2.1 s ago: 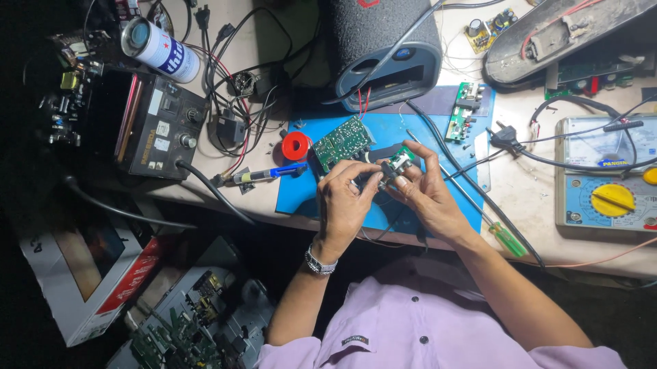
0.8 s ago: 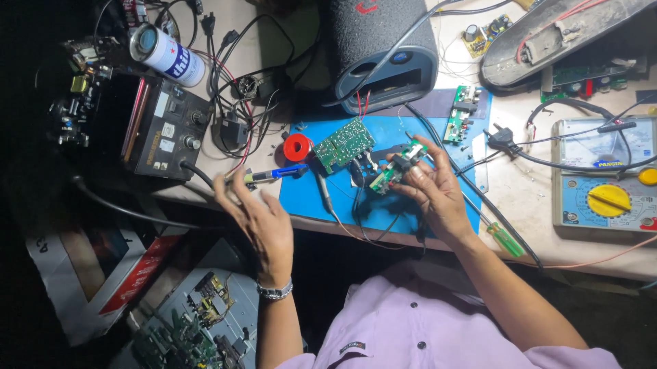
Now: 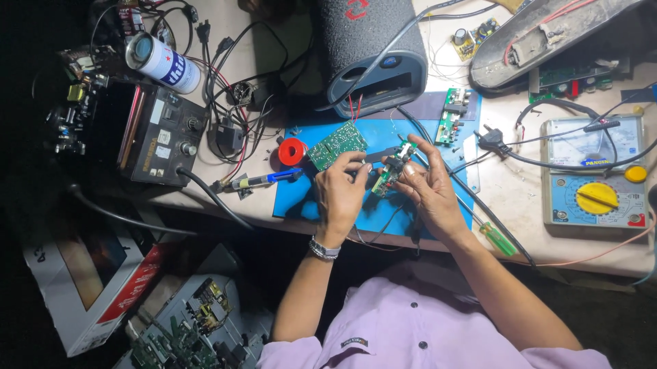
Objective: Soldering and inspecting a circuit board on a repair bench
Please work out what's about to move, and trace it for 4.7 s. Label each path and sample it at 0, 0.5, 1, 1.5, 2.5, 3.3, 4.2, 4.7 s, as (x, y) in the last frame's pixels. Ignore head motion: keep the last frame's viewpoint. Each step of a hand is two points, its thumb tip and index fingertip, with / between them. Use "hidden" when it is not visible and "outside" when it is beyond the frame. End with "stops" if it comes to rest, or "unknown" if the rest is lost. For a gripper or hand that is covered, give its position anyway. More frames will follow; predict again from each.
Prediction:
small narrow green circuit board: (393, 169) (377, 175) (376, 174) stops
left hand: (369, 166)/(364, 156) (371, 168)/(359, 155) (368, 170)/(357, 156) (370, 171)/(359, 157) (367, 171)/(354, 155) (360, 174)/(351, 161) (364, 193)/(361, 185) (363, 195)/(352, 180)
right hand: (408, 167)/(412, 137) (388, 173)/(394, 151) (384, 172)/(390, 148) (385, 174)/(392, 148) (384, 173)/(391, 148) (383, 172)/(393, 152) (383, 172)/(390, 148) (383, 172)/(391, 146)

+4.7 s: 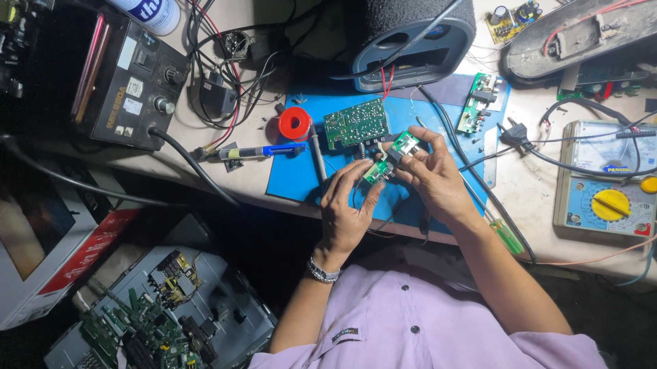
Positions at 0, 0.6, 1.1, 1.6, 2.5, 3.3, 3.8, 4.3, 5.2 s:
small narrow green circuit board: (391, 158) (396, 154) (400, 154) (398, 163) (394, 165) (402, 171) (410, 172) (410, 174) (414, 176)
left hand: (383, 182)/(373, 164) (398, 213)/(404, 188) (396, 210)/(407, 190) (388, 188)/(379, 164) (377, 184)/(374, 167) (381, 184)/(383, 171) (403, 168)/(403, 158) (405, 168)/(400, 168) (396, 169)/(402, 168)
right hand: (402, 157)/(411, 129) (405, 155)/(412, 127) (406, 155)/(412, 127) (406, 167)/(419, 143) (403, 175)/(416, 145) (405, 187)/(421, 155) (406, 187)/(421, 157) stops

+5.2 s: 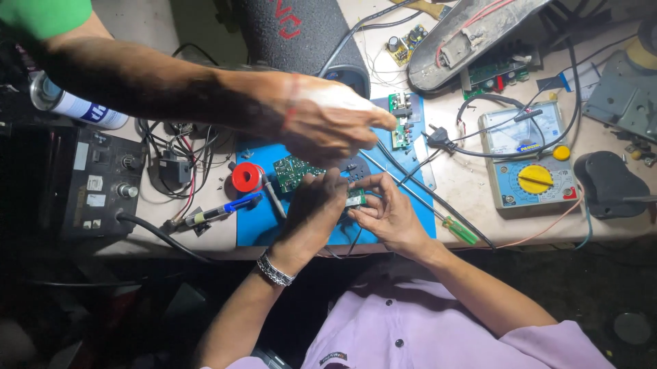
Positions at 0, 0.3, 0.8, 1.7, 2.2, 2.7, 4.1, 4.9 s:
small narrow green circuit board: (355, 199) (353, 195) (341, 199) stops
left hand: (336, 197)/(339, 195) (347, 190)/(343, 186) (332, 214)/(317, 199) (318, 212)/(318, 203) stops
right hand: (350, 213)/(359, 183) (354, 211)/(362, 182) (349, 212)/(359, 181) (347, 219)/(347, 184) (345, 220)/(342, 190) (343, 221)/(339, 193) (350, 222)/(348, 198) (349, 217)/(344, 190)

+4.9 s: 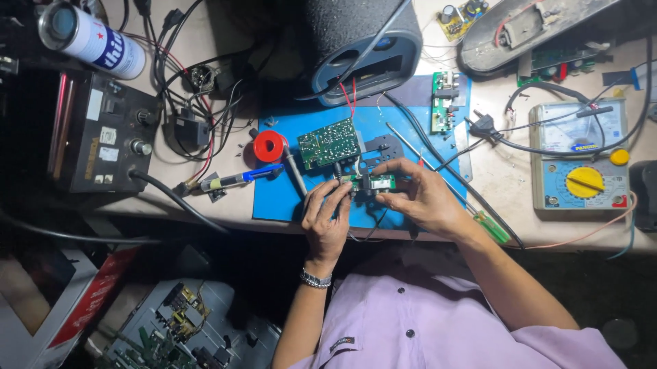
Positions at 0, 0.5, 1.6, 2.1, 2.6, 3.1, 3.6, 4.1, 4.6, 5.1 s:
small narrow green circuit board: (369, 183) (370, 183) (362, 179) (360, 180) (363, 181) (363, 174) (364, 173) (366, 170) stops
gray test probe with orange lead: (296, 174) (296, 174) (296, 174) (303, 187) (299, 214) (312, 248) (331, 206) (328, 212) (305, 221) (311, 195)
dark test probe with red tip: (417, 199) (417, 199) (422, 206) (467, 207) (415, 176) stops
left hand: (347, 191)/(349, 184) (349, 191)/(352, 182) (334, 201)/(329, 183) (280, 206)/(309, 189) (310, 233)/(314, 222) (316, 259)/(325, 244) (349, 206)/(330, 189) (342, 200)/(328, 191) (297, 225)/(338, 189) (337, 183)/(334, 180)
right hand: (379, 201)/(377, 172) (383, 200)/(385, 165) (439, 213)/(417, 208) (438, 221)/(431, 212) (391, 181)/(382, 167) (393, 175)/(383, 163) (389, 171)/(378, 157) stops

